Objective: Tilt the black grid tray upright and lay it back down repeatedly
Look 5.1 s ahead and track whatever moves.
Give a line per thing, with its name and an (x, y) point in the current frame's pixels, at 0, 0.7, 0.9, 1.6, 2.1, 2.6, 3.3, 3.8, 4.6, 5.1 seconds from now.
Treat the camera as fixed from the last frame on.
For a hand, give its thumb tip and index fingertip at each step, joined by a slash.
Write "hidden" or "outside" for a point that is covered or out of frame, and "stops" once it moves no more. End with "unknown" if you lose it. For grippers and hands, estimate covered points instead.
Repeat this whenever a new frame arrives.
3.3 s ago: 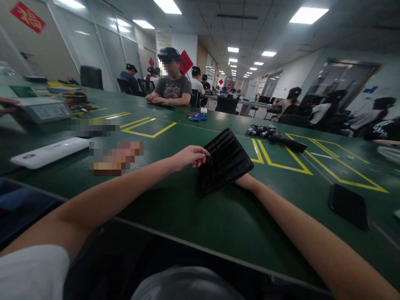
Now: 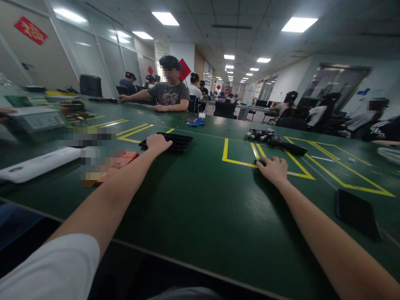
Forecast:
black grid tray: (169, 142) (166, 143) (166, 143) (166, 143) (168, 143) (175, 144) (224, 156) (226, 161) stops
left hand: (171, 141)/(164, 141) (219, 175)/(220, 166) (234, 200)/(237, 191) (203, 154)/(201, 157) (174, 144)/(165, 143) (176, 145)/(168, 145) (219, 160)/(217, 156) (201, 153)/(201, 151) (215, 154)/(212, 158) (217, 158)/(213, 160)
right hand: (258, 162)/(262, 159) (226, 168)/(226, 157) (258, 163)/(263, 154) (262, 166)/(265, 160) (261, 165)/(265, 161) (259, 164)/(263, 161) (225, 168)/(222, 158) (222, 169)/(218, 160) (222, 168)/(217, 157) (222, 169)/(217, 160)

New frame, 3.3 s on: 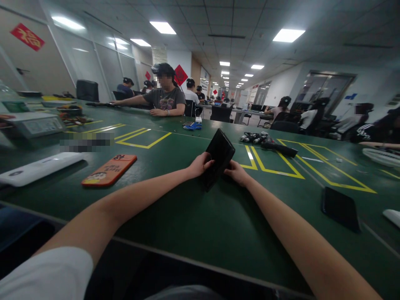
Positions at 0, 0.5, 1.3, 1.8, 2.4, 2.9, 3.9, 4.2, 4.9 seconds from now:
black grid tray: (218, 157) (220, 162) (221, 162) (221, 161) (220, 161) (221, 162) (212, 152) (170, 141) (162, 147)
left hand: (214, 161)/(212, 158) (197, 155)/(197, 153) (210, 156)/(207, 160) (212, 159)/(209, 161) (211, 157)/(207, 163) (210, 162)/(209, 162) (203, 156)/(200, 151) (172, 143)/(164, 146) (197, 162)/(204, 160)
right hand: (219, 169)/(217, 160) (217, 170)/(213, 161) (217, 169)/(212, 158) (217, 170)/(212, 162) (216, 171)/(213, 163) (217, 170)/(213, 164) (222, 165)/(219, 157) (253, 162)/(254, 157) (215, 170)/(217, 163)

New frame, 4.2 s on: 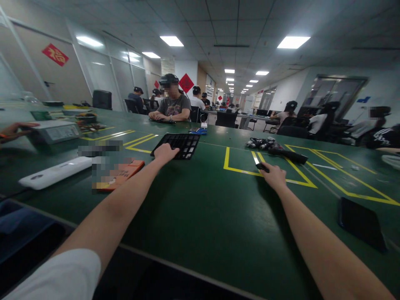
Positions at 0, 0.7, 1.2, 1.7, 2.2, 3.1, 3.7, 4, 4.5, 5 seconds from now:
black grid tray: (177, 147) (170, 152) (170, 152) (170, 152) (170, 152) (223, 162) (227, 167) stops
small black plastic part: (262, 167) (268, 174) (262, 171) (261, 171) (261, 171) hidden hidden hidden hidden hidden
left hand: (179, 148)/(171, 151) (203, 167)/(210, 165) (224, 185)/(225, 182) (206, 166)/(206, 169) (179, 144)/(181, 146) (216, 165)/(214, 162) (209, 161)/(209, 161) (204, 161)/(203, 162) (213, 163)/(211, 164) (215, 165)/(212, 170)
right hand: (261, 169)/(262, 164) (222, 176)/(223, 169) (258, 170)/(263, 165) (259, 172)/(262, 169) (259, 172)/(262, 169) (225, 173)/(222, 164) (224, 174)/(221, 162) (224, 176)/(219, 167) (224, 175)/(218, 167) (224, 176)/(219, 171)

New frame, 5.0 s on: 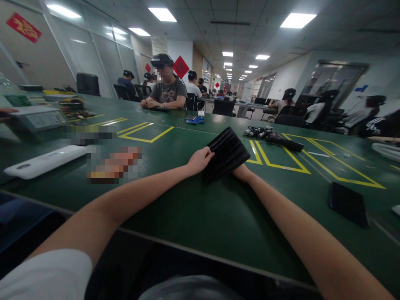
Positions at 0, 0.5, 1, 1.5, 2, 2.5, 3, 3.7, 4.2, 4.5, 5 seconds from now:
black grid tray: (227, 155) (226, 155) (225, 156) (225, 155) (175, 137) (167, 142) (167, 142) (167, 142) (167, 142) (169, 142) (219, 149)
small black plastic part: hidden hidden hidden hidden (256, 155) (268, 163) (268, 163) (260, 159) (259, 158) (259, 158) hidden
left hand: (213, 153)/(210, 158) (213, 154)/(210, 158) (209, 150)/(208, 153) (217, 162)/(215, 155) (179, 140)/(170, 141) (189, 144)/(194, 139) (222, 174)/(224, 169) (205, 160)/(203, 160) (165, 126)/(164, 127) (172, 143)/(164, 138) (212, 152)/(208, 150)
right hand: (222, 164)/(217, 159) (222, 164)/(217, 159) (222, 164)/(217, 157) (221, 164)/(215, 159) (252, 157)/(252, 150) (235, 157)/(237, 149) (237, 156)/(238, 148) (257, 161)/(262, 158) (257, 161)/(261, 158) (257, 160)/(262, 158) (224, 162)/(223, 153)

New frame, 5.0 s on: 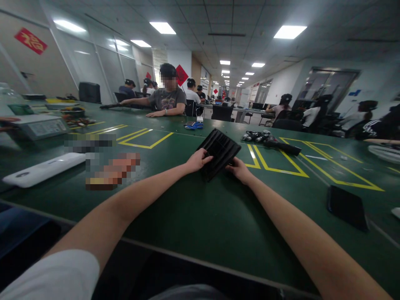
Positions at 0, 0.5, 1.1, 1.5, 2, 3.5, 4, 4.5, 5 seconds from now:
black grid tray: (217, 154) (224, 160) (222, 161) (223, 160) (223, 161) (223, 160) (223, 160) (223, 159) (171, 143)
left hand: (211, 157)/(207, 155) (218, 164)/(215, 159) (205, 157)/(204, 156) (210, 160)/(209, 158) (213, 161)/(212, 160) (210, 156)/(207, 157) (210, 156)/(210, 157) (215, 166)/(212, 161) (176, 145)/(167, 147)
right hand: (223, 166)/(221, 158) (222, 168)/(219, 162) (219, 169)/(214, 161) (220, 169)/(214, 161) (219, 169)/(214, 163) (219, 168)/(214, 160) (219, 168)/(214, 161) (219, 168)/(214, 158) (256, 165)/(255, 159)

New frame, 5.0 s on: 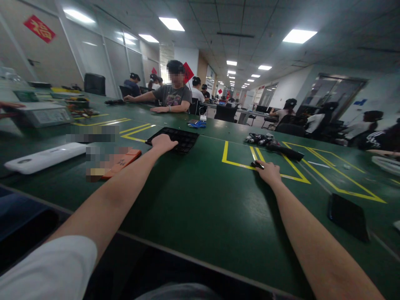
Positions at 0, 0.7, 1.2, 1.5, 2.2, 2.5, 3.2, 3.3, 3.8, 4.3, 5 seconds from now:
black grid tray: (174, 140) (167, 143) (167, 143) (167, 143) (175, 145) (177, 145) (230, 165) (230, 164) (227, 164) stops
small black plastic part: (258, 165) (263, 168) (259, 166) (257, 166) (256, 165) (248, 163) hidden hidden hidden hidden hidden
left hand: (178, 142)/(170, 144) (210, 165)/(217, 164) (215, 164)/(213, 158) (205, 161)/(200, 161) unknown
right hand: (257, 167)/(257, 162) (212, 172)/(215, 165) (251, 162)/(255, 153) (253, 166)/(258, 163) (254, 167)/(257, 163) (246, 166)/(247, 160) (223, 173)/(220, 161) (222, 173)/(219, 161) (221, 172)/(219, 156) stops

